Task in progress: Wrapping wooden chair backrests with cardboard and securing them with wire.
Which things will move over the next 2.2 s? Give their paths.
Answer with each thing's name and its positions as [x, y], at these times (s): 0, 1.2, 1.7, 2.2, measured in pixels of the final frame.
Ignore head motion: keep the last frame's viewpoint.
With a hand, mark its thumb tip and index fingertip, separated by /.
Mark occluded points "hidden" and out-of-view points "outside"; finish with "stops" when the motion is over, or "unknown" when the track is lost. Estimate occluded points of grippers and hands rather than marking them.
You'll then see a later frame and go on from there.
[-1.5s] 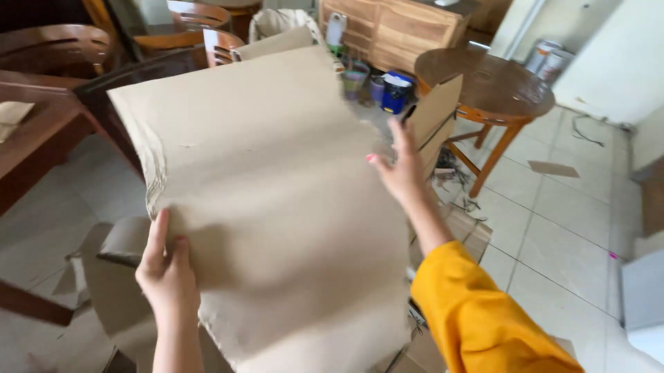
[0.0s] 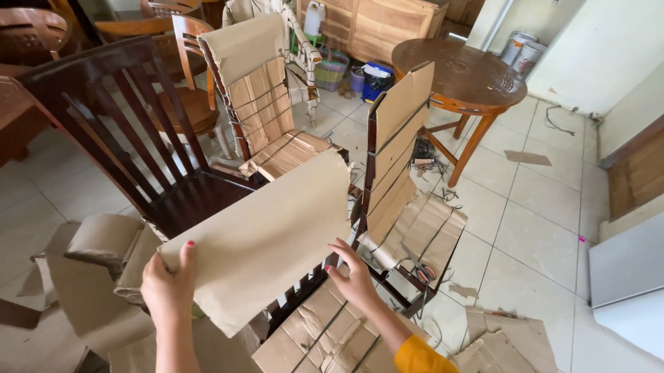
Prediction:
large folded beige cardboard sheet: [265, 238] [277, 224] stops
dark slatted chair with cardboard-wrapped seat: [322, 311] [322, 311] [316, 326] [306, 336]
left hand: [189, 246]/[174, 275] outside unknown
right hand: [328, 269]/[328, 245] outside outside outside

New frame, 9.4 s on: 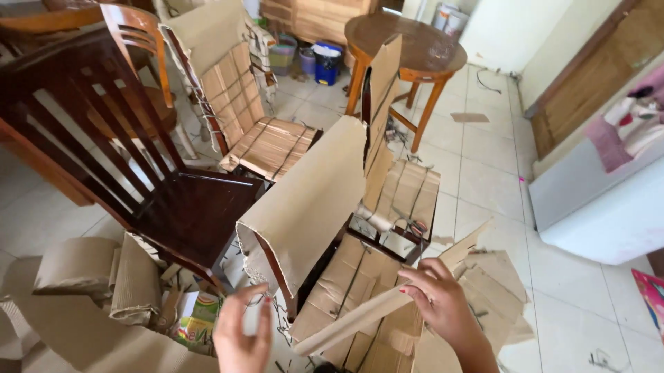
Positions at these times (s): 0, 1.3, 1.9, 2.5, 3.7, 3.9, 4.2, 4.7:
smaller brown corrugated cardboard sheet: [392, 300] [398, 287] [398, 287] [347, 304] [341, 265] [329, 272] [316, 280] [320, 284]
left hand: [265, 301]/[263, 287] [319, 285]/[320, 290] [308, 272]/[310, 277] [278, 271]/[270, 265] [275, 265]/[262, 255] [268, 267]/[264, 262] [261, 258]/[256, 255] [259, 260]/[256, 255]
right hand: [404, 290]/[400, 271] [385, 223]/[392, 207] [392, 225]/[395, 215] [345, 251]/[347, 250] [314, 247]/[317, 250] [314, 248]/[317, 252] [321, 256]/[322, 258] [325, 255]/[325, 256]

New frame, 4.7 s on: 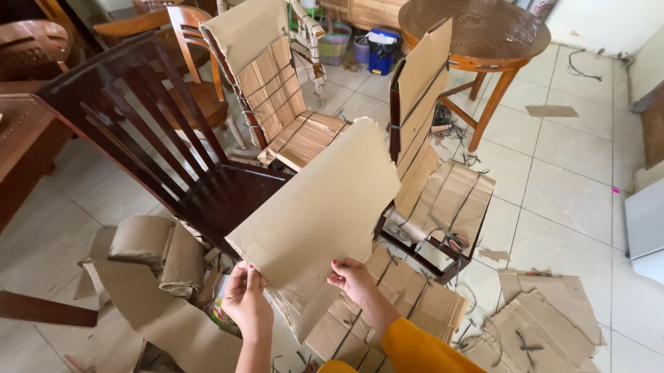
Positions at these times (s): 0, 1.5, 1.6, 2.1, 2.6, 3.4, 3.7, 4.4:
large folded beige cardboard sheet: [316, 212] [307, 210] [309, 212] [313, 206] [313, 204] [309, 206] [310, 208] [302, 212]
left hand: [252, 268]/[249, 263] [268, 282]/[194, 245] [279, 274]/[203, 234] [271, 258]/[246, 247] [273, 256]/[249, 241] [269, 258]/[243, 242] [266, 256]/[242, 244] [285, 284]/[224, 288]
right hand: [331, 266]/[331, 267] [307, 246]/[328, 220] [309, 247]/[329, 218] [322, 291]/[328, 270] outside outside outside outside

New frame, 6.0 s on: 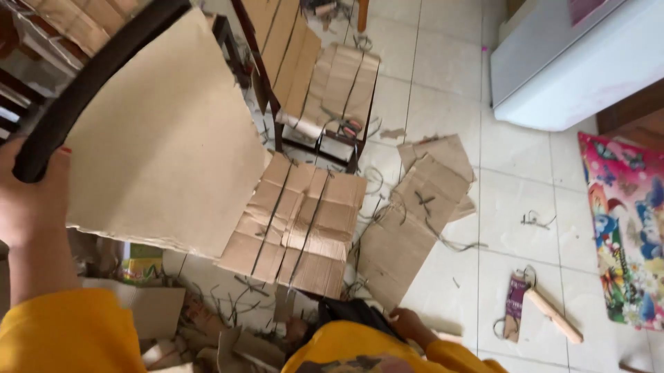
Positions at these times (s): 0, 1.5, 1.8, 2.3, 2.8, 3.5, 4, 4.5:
large folded beige cardboard sheet: [161, 145] hidden hidden hidden [182, 155] stops
dark slatted chair with cardboard-wrapped seat: [270, 218] hidden hidden hidden [280, 205] stops
scissors with black and red handles: [344, 124] [344, 124] [336, 123] [342, 130] [398, 219] [446, 262] [403, 233] [375, 293]
short strand of black twine: [326, 132] [322, 108] [319, 101] [313, 117] [368, 176] [505, 323] [526, 348] hidden
right hand: [391, 325]/[388, 319] [358, 145]/[357, 146] [342, 141]/[344, 127] [349, 139]/[350, 130] [411, 220]/[401, 219] [449, 246]/[440, 246] [417, 221]/[395, 212] [381, 283]/[372, 274]

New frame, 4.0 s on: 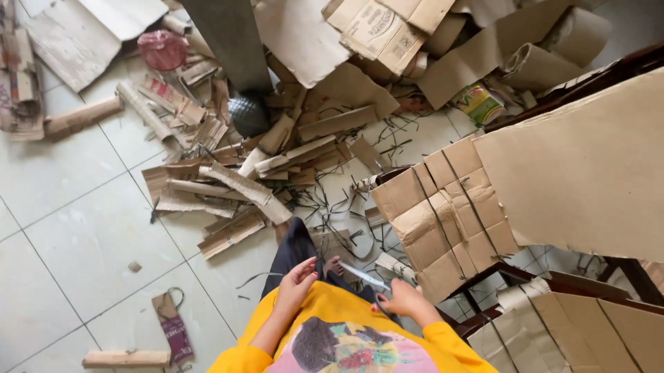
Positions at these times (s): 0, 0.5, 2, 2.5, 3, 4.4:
scissors with black and red handles: [373, 284] [350, 220] [262, 106] [251, 131] [284, 145] [320, 121]
roll of black plastic twine: [250, 114] [250, 114] [250, 114] [261, 123] [301, 125] [312, 58]
left hand: [315, 274]/[315, 259] [296, 235]/[298, 232] unknown
right hand: [371, 307]/[392, 296] [348, 229]/[362, 228] [254, 115]/[265, 113] [254, 140]/[262, 132] [309, 149]/[304, 136] [317, 133]/[325, 125]

